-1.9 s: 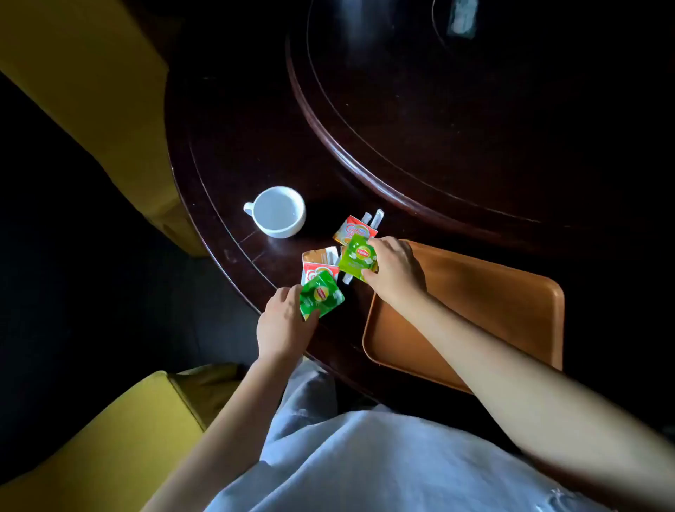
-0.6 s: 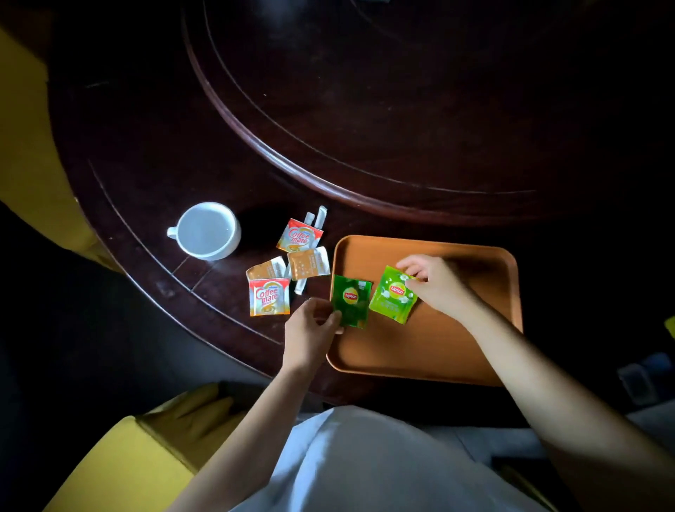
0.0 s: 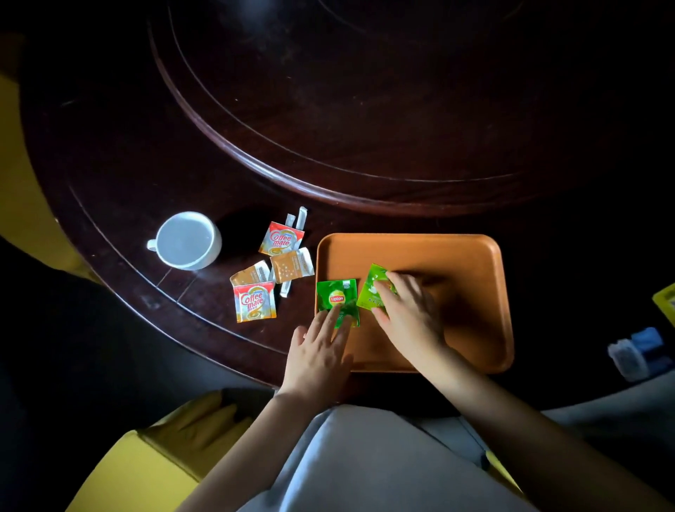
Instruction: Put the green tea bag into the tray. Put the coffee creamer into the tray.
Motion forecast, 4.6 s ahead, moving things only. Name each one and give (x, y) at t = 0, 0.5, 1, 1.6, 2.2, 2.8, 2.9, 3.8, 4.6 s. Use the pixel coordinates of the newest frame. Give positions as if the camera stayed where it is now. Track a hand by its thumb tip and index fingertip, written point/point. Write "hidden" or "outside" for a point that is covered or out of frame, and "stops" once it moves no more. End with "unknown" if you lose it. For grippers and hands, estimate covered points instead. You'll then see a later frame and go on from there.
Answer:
dark green Lipton tea bag: (337, 302) (342, 267) (345, 259) stops
light green Lipton tea bag: (378, 289) (381, 270) (383, 259) stops
Coffee-mate creamer packet: (254, 302) (254, 302) (254, 302) (254, 302) (254, 302) (240, 309) (252, 306) (346, 316) (346, 303)
Coffee-mate creamer packet: (282, 241) (282, 241) (282, 241) (282, 241) (278, 241) (293, 238) (325, 254) (388, 313) (388, 303)
left hand: (351, 359)/(347, 319) (355, 314)/(350, 275) (356, 305)/(352, 267) (287, 303)/(285, 285) (258, 314)/(251, 285) (226, 302)/(228, 301) (239, 297)/(240, 296) (345, 380)/(351, 344) (348, 345)/(353, 311)
right hand: (377, 310)/(380, 285) (386, 286)/(379, 260) (389, 271)/(378, 247) (357, 278)/(352, 259) (277, 243)/(288, 224) (305, 230)/(294, 225) (336, 245)/(322, 241) (388, 338)/(381, 314) (393, 325)/(384, 304)

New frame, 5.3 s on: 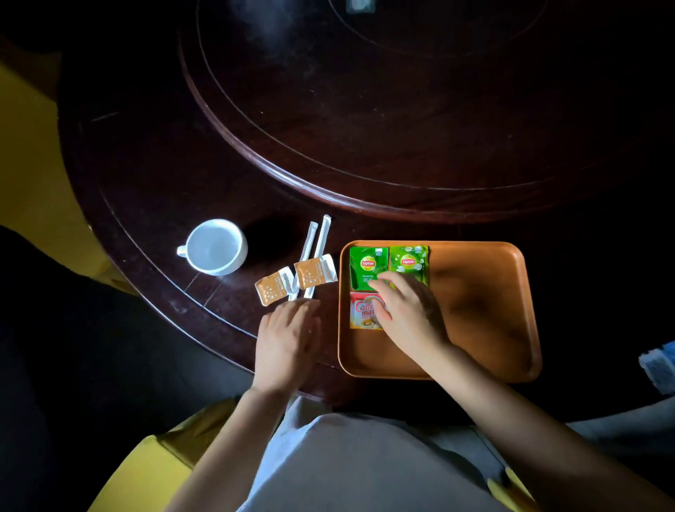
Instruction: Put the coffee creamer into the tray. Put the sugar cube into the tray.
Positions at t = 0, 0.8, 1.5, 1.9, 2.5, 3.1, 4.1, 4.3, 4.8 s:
brown sugar packet: (275, 286) (275, 285) (267, 294) (343, 339) (375, 354) stops
brown sugar packet: (315, 271) (313, 274) (317, 283) (411, 336) (418, 354) stops
white wrapped stir stick: (319, 257) (319, 257) (319, 257) (319, 257) (319, 257) (319, 257) (319, 257) (317, 258) (331, 264)
left hand: (317, 319)/(317, 306) (275, 301)/(262, 281) (256, 299)/(260, 288) (335, 336)/(342, 331) (368, 391)/(372, 355) (368, 411)/(375, 370) (298, 276)/(289, 273) (298, 283)/(290, 279) (288, 281)/(292, 286)
right hand: (379, 304)/(377, 287) (325, 269)/(317, 259) (333, 274)/(323, 275) (428, 326)/(417, 325) (440, 366)/(425, 345) (417, 394)/(407, 369) (316, 272)/(306, 268) (320, 266)/(310, 266) (319, 264)/(314, 271)

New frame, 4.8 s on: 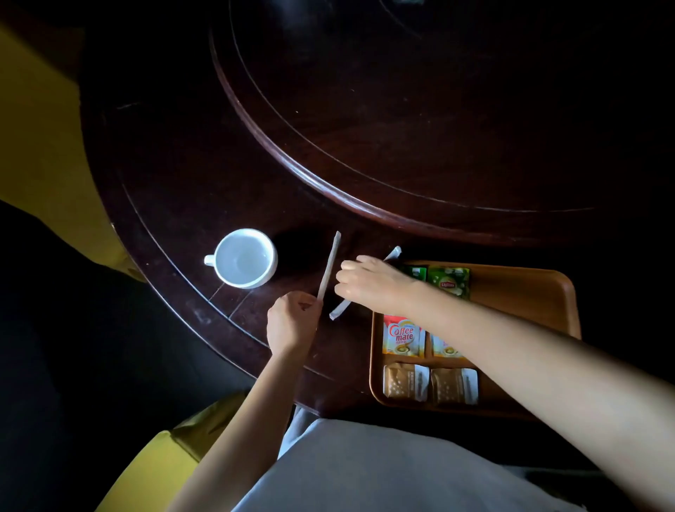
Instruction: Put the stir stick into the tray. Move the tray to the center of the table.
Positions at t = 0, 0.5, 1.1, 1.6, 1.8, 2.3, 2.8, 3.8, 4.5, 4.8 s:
Coffee-mate creamer packet: (404, 336) (404, 336) (404, 336) (404, 336) (404, 336) (404, 336) (404, 336) (404, 336) (401, 333) (391, 322)
brown sugar packet: (406, 382) (406, 382) (406, 382) (406, 382) (406, 382) (406, 382) (406, 382) (406, 382) (403, 381) (390, 373)
brown sugar packet: (455, 385) (455, 385) (455, 385) (455, 385) (455, 385) (455, 385) (455, 385) (455, 385) (446, 382) (439, 380)
white wrapped stir stick: (327, 277) (305, 277) (452, 316) (515, 333) (515, 333) (506, 331) (507, 343) stops
white wrapped stir stick: (365, 283) (341, 254) (514, 330) (529, 336) (532, 337) (530, 337) (536, 344) (536, 351) stops
left hand: (318, 299)/(322, 304) (311, 297)/(313, 301) (451, 335)/(447, 336) (504, 346)/(495, 353) (503, 349)/(504, 320) (502, 370)/(517, 320) (508, 386)/(517, 333) (435, 340)/(428, 313) (373, 336)/(376, 324) (359, 327)/(366, 311)
right hand: (353, 283)/(346, 289) (353, 257)/(351, 257) (519, 307)/(516, 306) (537, 307)/(535, 313) (544, 332)/(550, 306) (525, 369)/(530, 321) (535, 376)/(533, 330) (566, 360)/(575, 333) (580, 351)/(576, 337) (583, 354)/(587, 336)

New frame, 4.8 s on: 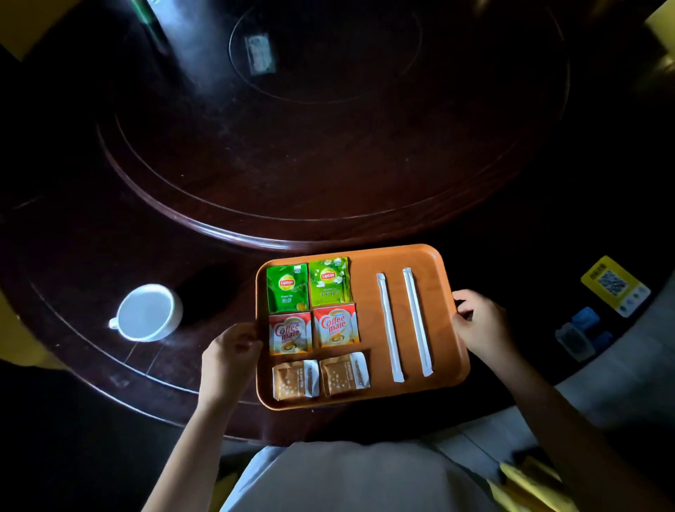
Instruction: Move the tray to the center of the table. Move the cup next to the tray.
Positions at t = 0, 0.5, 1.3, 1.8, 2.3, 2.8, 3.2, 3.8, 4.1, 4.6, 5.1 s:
dark green Lipton tea bag: (287, 288) (269, 211) (284, 136) (278, 146) stops
light green Lipton tea bag: (329, 282) (312, 208) (319, 136) (311, 144) stops
Coffee-mate creamer packet: (290, 334) (268, 255) (283, 169) (278, 180) stops
Coffee-mate creamer packet: (335, 327) (314, 249) (319, 165) (314, 175) stops
brown sugar packet: (295, 380) (269, 295) (283, 201) (280, 214) (280, 218) (279, 207) stops
brown sugar packet: (345, 374) (320, 295) (323, 202) (318, 212) (318, 213) (315, 204) stops
white wrapped stir stick: (390, 327) (369, 255) (363, 172) (355, 178) stops
white wrapped stir stick: (418, 322) (398, 251) (387, 169) (377, 174) stops
orange-brown tray: (359, 325) (339, 250) (338, 167) (331, 175) stops
white cup: (148, 312) (148, 312) (148, 312) (148, 312) (148, 312) (148, 312) (148, 312) (157, 314) (157, 314) (175, 205) (215, 166)
left hand: (258, 345)/(261, 329) (235, 263)/(241, 249) (256, 171)/(257, 162) (252, 181)/(253, 174) (252, 187)/(251, 179) (206, 237)/(209, 233) (145, 335)/(119, 308) (121, 329)/(127, 321) (128, 334)/(131, 335) (142, 218)/(140, 220) (186, 168)/(184, 168)
right hand: (452, 315)/(453, 299) (431, 243)/(431, 229) (415, 167)/(416, 158) (406, 171)/(409, 160) (405, 173)/(408, 163) (378, 208)/(376, 202) (310, 312)/(304, 288) (295, 315)/(291, 282) (294, 311)/(287, 275) (291, 304)/(284, 270) (291, 307)/(283, 270)

